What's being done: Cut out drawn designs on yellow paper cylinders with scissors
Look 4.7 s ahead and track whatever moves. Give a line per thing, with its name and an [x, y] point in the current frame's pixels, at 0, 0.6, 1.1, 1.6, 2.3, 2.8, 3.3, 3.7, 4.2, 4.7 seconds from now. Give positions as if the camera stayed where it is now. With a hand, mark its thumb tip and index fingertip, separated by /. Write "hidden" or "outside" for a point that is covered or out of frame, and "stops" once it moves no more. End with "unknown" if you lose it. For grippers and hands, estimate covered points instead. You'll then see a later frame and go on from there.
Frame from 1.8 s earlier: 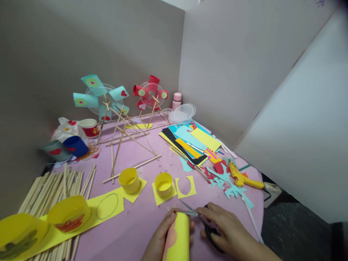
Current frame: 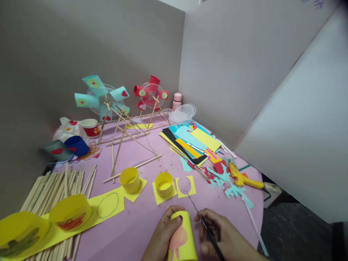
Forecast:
yellow paper cylinder with pink figure: [182, 236] [186, 232] [182, 233] [183, 239] [181, 241] [188, 237] [191, 227] [178, 233] [182, 237] [182, 238]
left hand: [184, 217]/[182, 213] [181, 213]/[181, 205] [172, 203]/[183, 205] [177, 206]/[187, 219] [176, 205]/[189, 226] [170, 205]/[185, 206] [176, 211]/[182, 199] [173, 207]/[183, 209] [180, 210]/[188, 218] [181, 211]/[188, 220]
right hand: [197, 252]/[195, 225] [193, 246]/[197, 227] [201, 240]/[198, 225] [207, 251]/[197, 226] [200, 243]/[203, 234] [199, 238]/[195, 225] [201, 238]/[197, 221] [199, 249]/[196, 228] [205, 247]/[196, 226] [205, 243]/[196, 227]

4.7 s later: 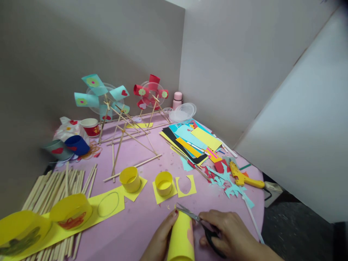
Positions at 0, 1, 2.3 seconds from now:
yellow paper cylinder with pink figure: [182, 237] [181, 238] [190, 233]
left hand: [181, 211]/[188, 220] [181, 211]/[187, 218] [180, 215]/[182, 203]
right hand: [205, 242]/[196, 227] [206, 248]/[197, 226] [202, 255]/[197, 226]

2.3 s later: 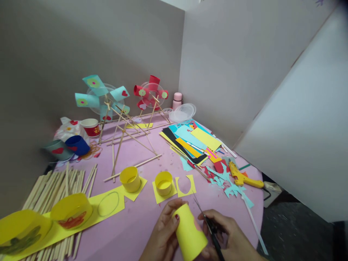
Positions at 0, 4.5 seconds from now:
black-handled scissors: [208, 225] [203, 170]
yellow paper cylinder with pink figure: [189, 232] [169, 158]
right hand: [202, 254]/[196, 225] [196, 169]/[195, 165]

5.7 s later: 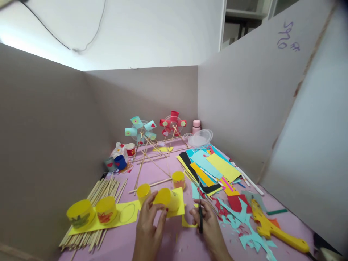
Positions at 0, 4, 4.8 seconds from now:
black-handled scissors: [201, 210] [191, 231] [193, 243]
yellow paper cylinder with green leaf drawing and square base: [167, 201] [169, 234] [169, 238]
left hand: [163, 212]/[166, 209] [166, 211]/[168, 218] [164, 217]/[167, 225]
right hand: [191, 209]/[193, 202] [189, 248]/[185, 237] [189, 258]/[180, 241]

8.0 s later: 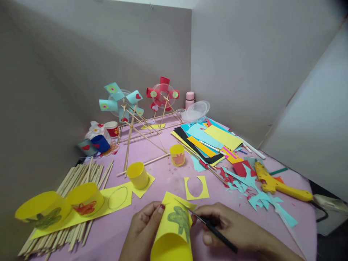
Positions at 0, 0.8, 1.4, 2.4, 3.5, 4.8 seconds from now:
yellow paper cylinder with green leaf drawing and square base: [173, 233] [166, 235] [166, 229] [162, 226] [162, 230] hidden
left hand: [169, 208]/[172, 210] [167, 207]/[163, 211] [161, 201]/[163, 204] [160, 200]/[160, 210] [161, 202]/[158, 207] unknown
right hand: [203, 246]/[191, 233] [202, 252]/[191, 239] [202, 248]/[196, 235] [199, 246]/[196, 235] [205, 255]/[191, 238] [201, 248]/[192, 234]

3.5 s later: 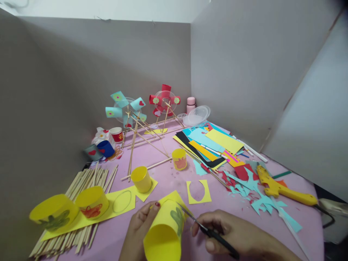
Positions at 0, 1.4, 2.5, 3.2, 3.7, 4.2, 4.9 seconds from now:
yellow paper cylinder with green leaf drawing and square base: [165, 232] hidden [169, 235] [169, 237] [165, 238] [176, 241] [174, 230]
right hand: [206, 256]/[193, 241] [203, 249]/[194, 237] [202, 252]/[201, 245] [205, 259]/[193, 242] [207, 258]/[193, 246] outside/[192, 247] [205, 245]/[194, 233]

